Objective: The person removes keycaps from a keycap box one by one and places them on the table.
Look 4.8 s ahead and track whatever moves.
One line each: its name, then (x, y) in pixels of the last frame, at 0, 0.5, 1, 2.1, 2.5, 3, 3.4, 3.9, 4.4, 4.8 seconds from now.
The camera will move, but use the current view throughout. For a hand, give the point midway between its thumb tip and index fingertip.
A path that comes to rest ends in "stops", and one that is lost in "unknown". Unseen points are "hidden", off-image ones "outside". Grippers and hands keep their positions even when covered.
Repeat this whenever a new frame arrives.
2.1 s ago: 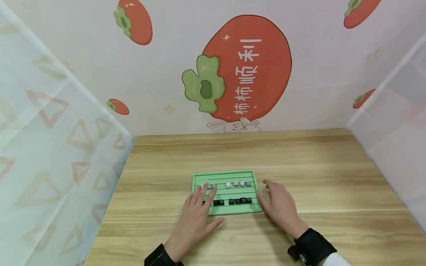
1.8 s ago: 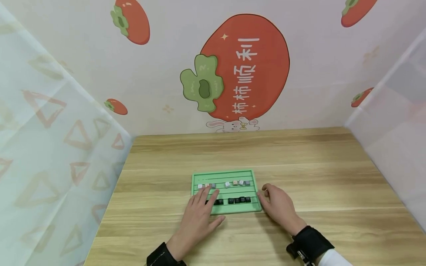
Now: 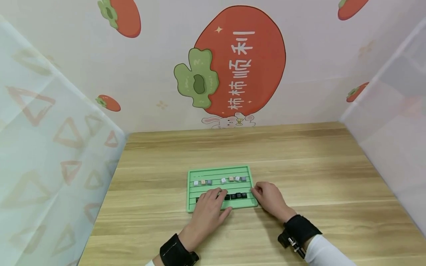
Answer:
left hand: (227, 201) (229, 198) (234, 196) (240, 196) (240, 195) (242, 195) stops

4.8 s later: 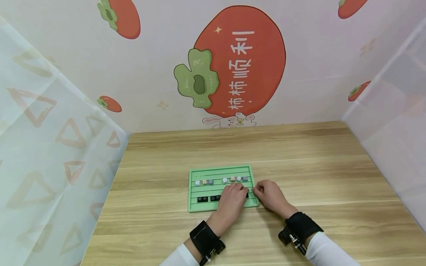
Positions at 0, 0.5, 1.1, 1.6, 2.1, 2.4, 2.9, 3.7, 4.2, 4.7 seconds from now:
black keycap: (247, 196) (247, 199) (249, 202) (252, 207) (253, 213) stops
left hand: (245, 196) (245, 199) (247, 203) (249, 209) (251, 214) (251, 217) (251, 215) (251, 212) (249, 204) (242, 195)

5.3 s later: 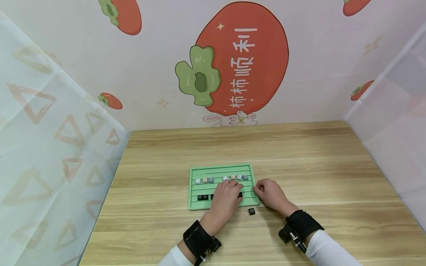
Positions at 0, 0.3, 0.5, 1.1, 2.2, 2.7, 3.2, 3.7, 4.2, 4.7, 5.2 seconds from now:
black keycap: (240, 195) (241, 195) (241, 195) (241, 195) (242, 197) (244, 201) (244, 204) (246, 209) (247, 212) stops
left hand: (240, 194) (240, 195) (240, 195) (239, 195) (240, 199) (241, 203) (242, 206) (243, 211) (245, 214) stops

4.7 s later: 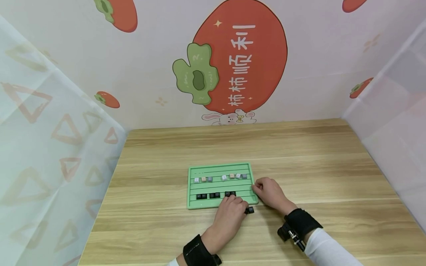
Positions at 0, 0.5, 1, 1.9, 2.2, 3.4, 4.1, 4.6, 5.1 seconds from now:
left hand: (243, 214) (244, 214) (244, 213) (242, 205) (240, 201) (233, 194) stops

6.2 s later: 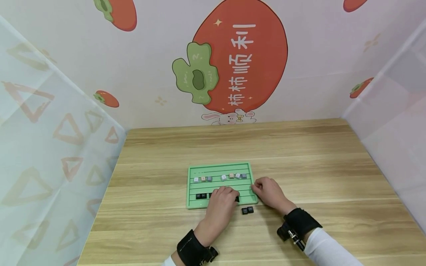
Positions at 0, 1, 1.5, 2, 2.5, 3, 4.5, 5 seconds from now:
black keycap: (237, 199) (238, 206) (239, 208) (240, 211) stops
left hand: (236, 201) (237, 208) (238, 210) (239, 213) (238, 214) (238, 214) (239, 208) (236, 202)

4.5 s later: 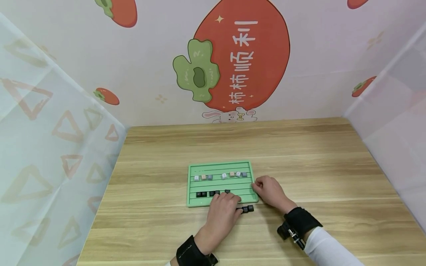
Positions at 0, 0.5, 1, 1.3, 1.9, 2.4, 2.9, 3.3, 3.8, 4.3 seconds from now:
left hand: (239, 207) (236, 201) (232, 196) (231, 194) (229, 194) (228, 194) stops

